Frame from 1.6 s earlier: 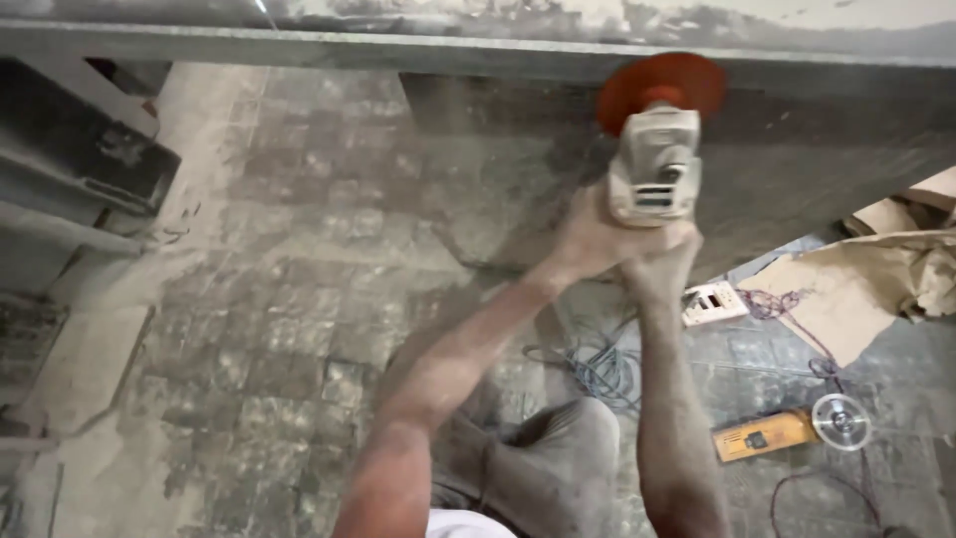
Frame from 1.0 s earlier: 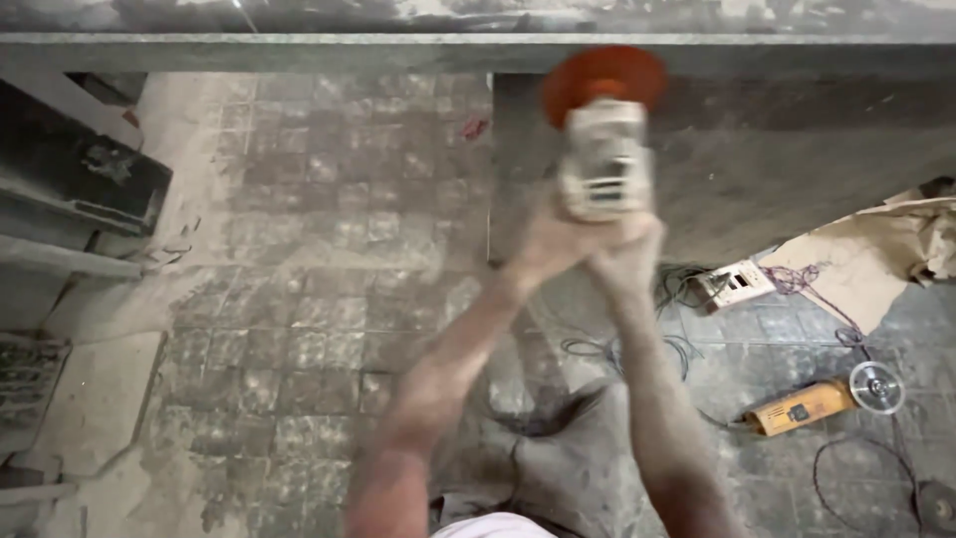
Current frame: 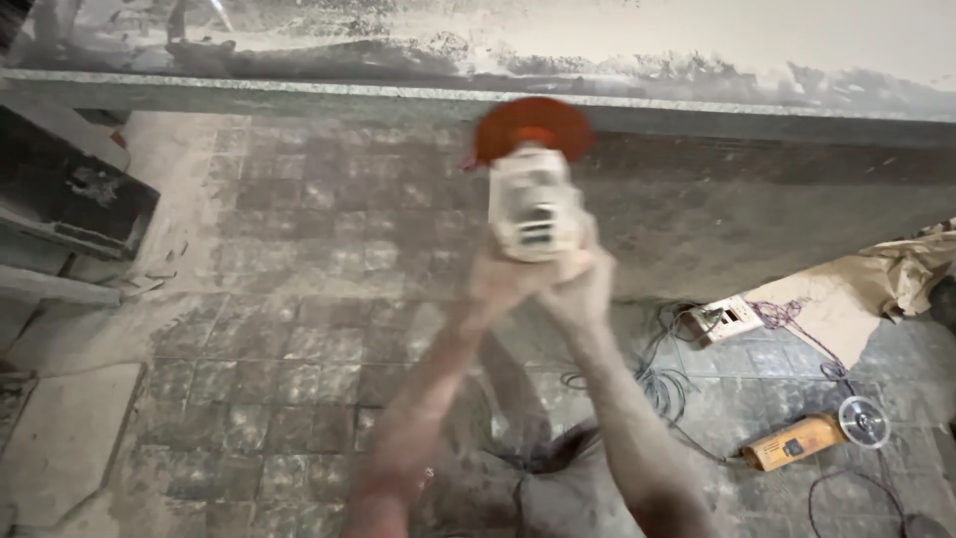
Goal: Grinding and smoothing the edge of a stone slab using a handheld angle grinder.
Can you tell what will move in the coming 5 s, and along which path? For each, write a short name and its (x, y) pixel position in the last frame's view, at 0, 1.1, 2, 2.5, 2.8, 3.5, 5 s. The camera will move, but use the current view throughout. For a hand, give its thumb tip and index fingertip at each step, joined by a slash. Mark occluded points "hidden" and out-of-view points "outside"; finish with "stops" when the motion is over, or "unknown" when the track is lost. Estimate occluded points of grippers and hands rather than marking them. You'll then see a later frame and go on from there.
angle grinder with red disc: (533, 200) (732, 206) (664, 212) (472, 186) (566, 203) (512, 196) (406, 183)
left hand: (588, 261)/(574, 206) (736, 266)/(712, 202) (681, 272)/(669, 221) (554, 247)/(547, 197) (588, 263)/(569, 186) (556, 254)/(549, 200) (478, 240)/(462, 182)
right hand: (524, 252)/(549, 214) (671, 243)/(691, 216) (613, 255)/(636, 222) (473, 253)/(514, 190) (536, 259)/(550, 226) (497, 250)/(526, 200) (424, 236)/(456, 176)

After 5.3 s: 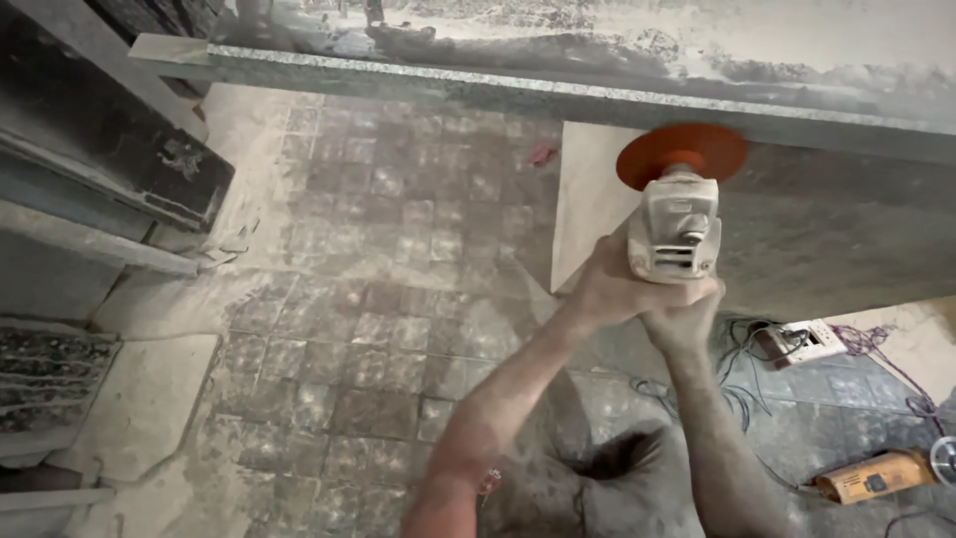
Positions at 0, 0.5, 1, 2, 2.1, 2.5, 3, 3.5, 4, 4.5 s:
angle grinder with red disc: (677, 224) (627, 216) (600, 213) (752, 229) (717, 222) (617, 214) (640, 222) (798, 238) (499, 200) (472, 190)
left hand: (696, 288)/(674, 206) (661, 275)/(650, 207) (650, 271)/(639, 216) (755, 296)/(737, 216) (736, 291)/(723, 219) (670, 291)/(671, 235) (692, 285)/(684, 235) (810, 313)/(789, 250) (554, 263)/(547, 215) (511, 253)/(506, 196)
right hand: (638, 271)/(652, 247) (608, 263)/(646, 217) (603, 253)/(640, 204) (684, 267)/(714, 233) (669, 268)/(699, 234) (606, 263)/(649, 213) (630, 275)/(662, 222) (722, 283)/(741, 259) (500, 257)/(540, 197) (476, 242)/(512, 194)

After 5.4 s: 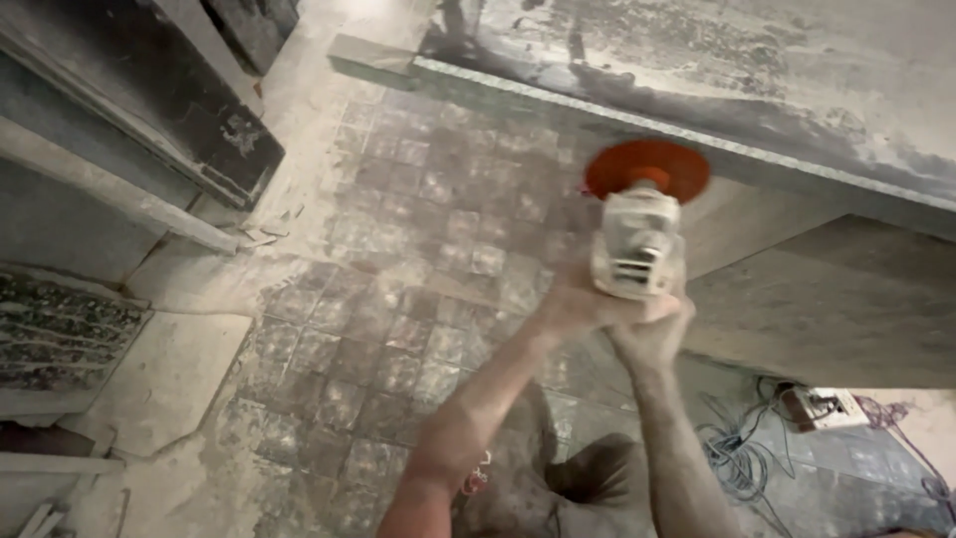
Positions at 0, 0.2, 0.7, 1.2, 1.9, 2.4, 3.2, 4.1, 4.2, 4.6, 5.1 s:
angle grinder with red disc: (639, 239) (530, 202) (498, 200) (513, 205) (463, 194) (513, 200) (458, 176) (564, 212) (616, 229) (482, 185) (556, 206)
left hand: (670, 308)/(668, 252) (571, 271)/(563, 216) (549, 264)/(534, 198) (565, 264)/(542, 194) (521, 253)/(508, 200) (556, 265)/(533, 202) (513, 247)/(502, 183) (601, 279)/(600, 222) (641, 297)/(640, 239) (534, 250)/(527, 189) (609, 278)/(598, 203)
right hand: (608, 281)/(640, 249) (542, 258)/(587, 206) (498, 270)/(549, 205) (510, 276)/(562, 206) (474, 277)/(508, 198) (502, 271)/(552, 206) (476, 259)/(522, 185) (544, 274)/(589, 228) (584, 283)/(630, 241) (498, 257)/(546, 184) (544, 264)/(594, 214)

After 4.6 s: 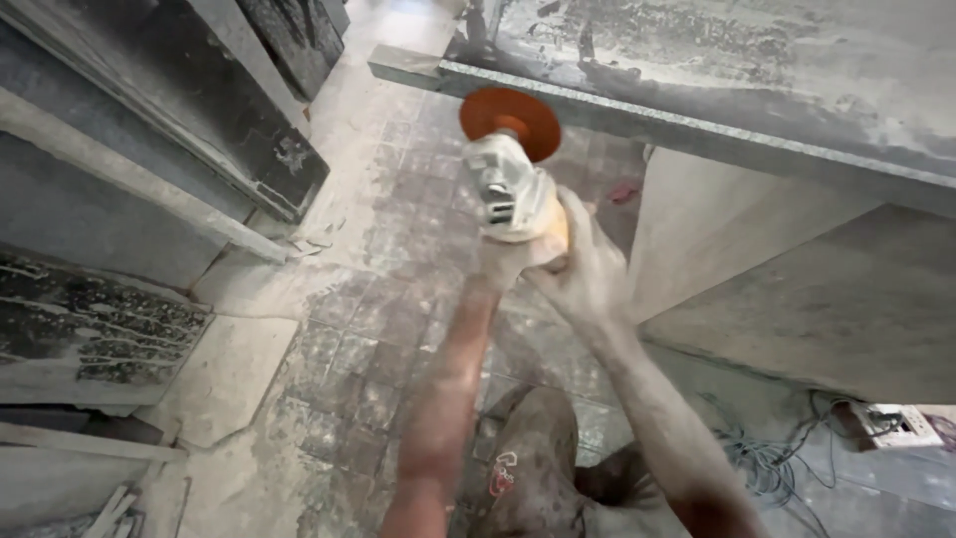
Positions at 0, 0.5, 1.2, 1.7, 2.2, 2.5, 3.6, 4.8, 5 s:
angle grinder with red disc: (509, 185) (581, 206) (567, 191) (697, 236) (675, 233) (542, 185) (489, 163) (512, 178) (508, 176)
left hand: (559, 248)/(553, 190) (633, 275)/(622, 203) (605, 258)/(598, 200) (717, 299)/(712, 251) (697, 302)/(695, 255) (587, 253)/(580, 195) (537, 228)/(518, 184) (567, 248)/(559, 188) (567, 243)/(553, 184)
right hand: (524, 255)/(570, 183) (569, 262)/(618, 214) (555, 254)/(610, 196) (647, 288)/(692, 252) (635, 286)/(684, 245) (535, 249)/(592, 192) (498, 238)/(549, 171) (510, 244)/(568, 188) (515, 255)/(557, 185)

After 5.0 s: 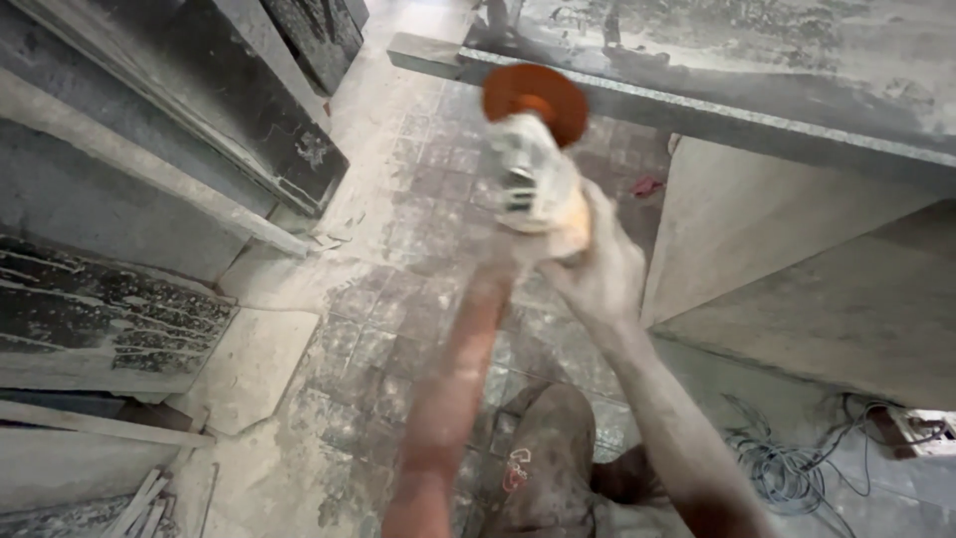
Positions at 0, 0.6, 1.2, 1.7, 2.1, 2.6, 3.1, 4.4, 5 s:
angle grinder with red disc: (529, 170) (555, 175) (496, 161) (509, 165) (519, 164) (776, 240) (691, 219) (750, 237) (768, 256)
left hand: (590, 239)/(575, 178) (598, 243)/(593, 177) (538, 223)/(527, 159) (557, 228)/(545, 169) (563, 226)/(553, 168) (790, 320)/(789, 248) (750, 293)/(750, 231) (799, 331)/(800, 270) (805, 324)/(799, 265)
right hand: (536, 252)/(580, 179) (556, 254)/(604, 188) (518, 241)/(559, 168) (525, 247)/(566, 171) (535, 248)/(581, 171) (717, 292)/(738, 263) (675, 277)/(735, 227) (720, 295)/(771, 252) (728, 294)/(770, 264)

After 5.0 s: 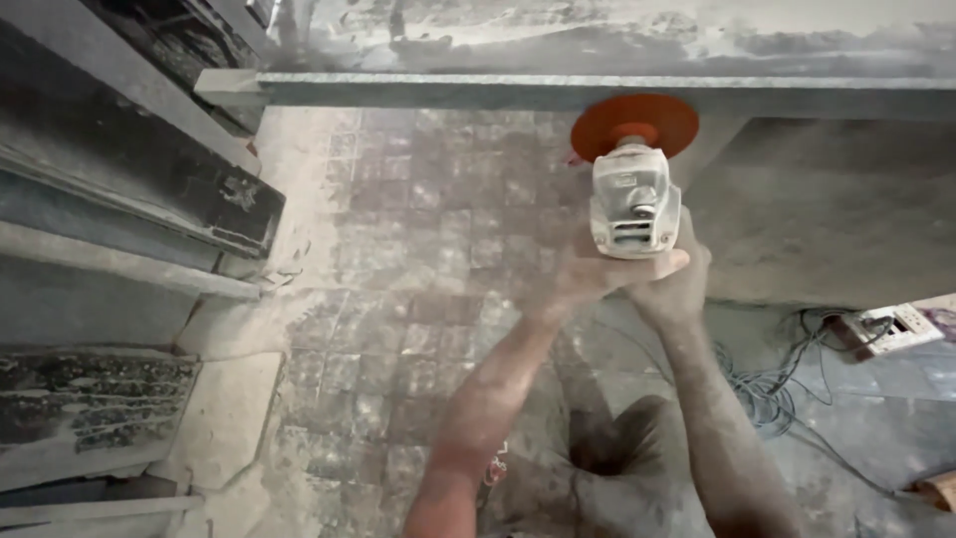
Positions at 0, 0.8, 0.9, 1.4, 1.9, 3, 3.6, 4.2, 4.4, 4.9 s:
angle grinder with red disc: (633, 199) (531, 197) (568, 205) (551, 205) (628, 205) (795, 206) (740, 192) (792, 200) (756, 197) (765, 208)
left hand: (673, 261)/(662, 202) (581, 255)/(572, 203) (617, 270)/(610, 224) (602, 263)/(587, 211) (694, 273)/(683, 208) (833, 280)/(804, 227) (802, 258)/(796, 208) (836, 265)/(829, 221) (827, 266)/(813, 229) (845, 282)/(838, 238)
right hand: (607, 244)/(643, 206) (535, 246)/(576, 191) (555, 247)/(597, 201) (544, 255)/(587, 193) (619, 251)/(663, 203) (692, 248)/(709, 221) (711, 244)/(758, 189) (740, 258)/(783, 207) (747, 257)/(781, 213) (725, 267)/(783, 203)

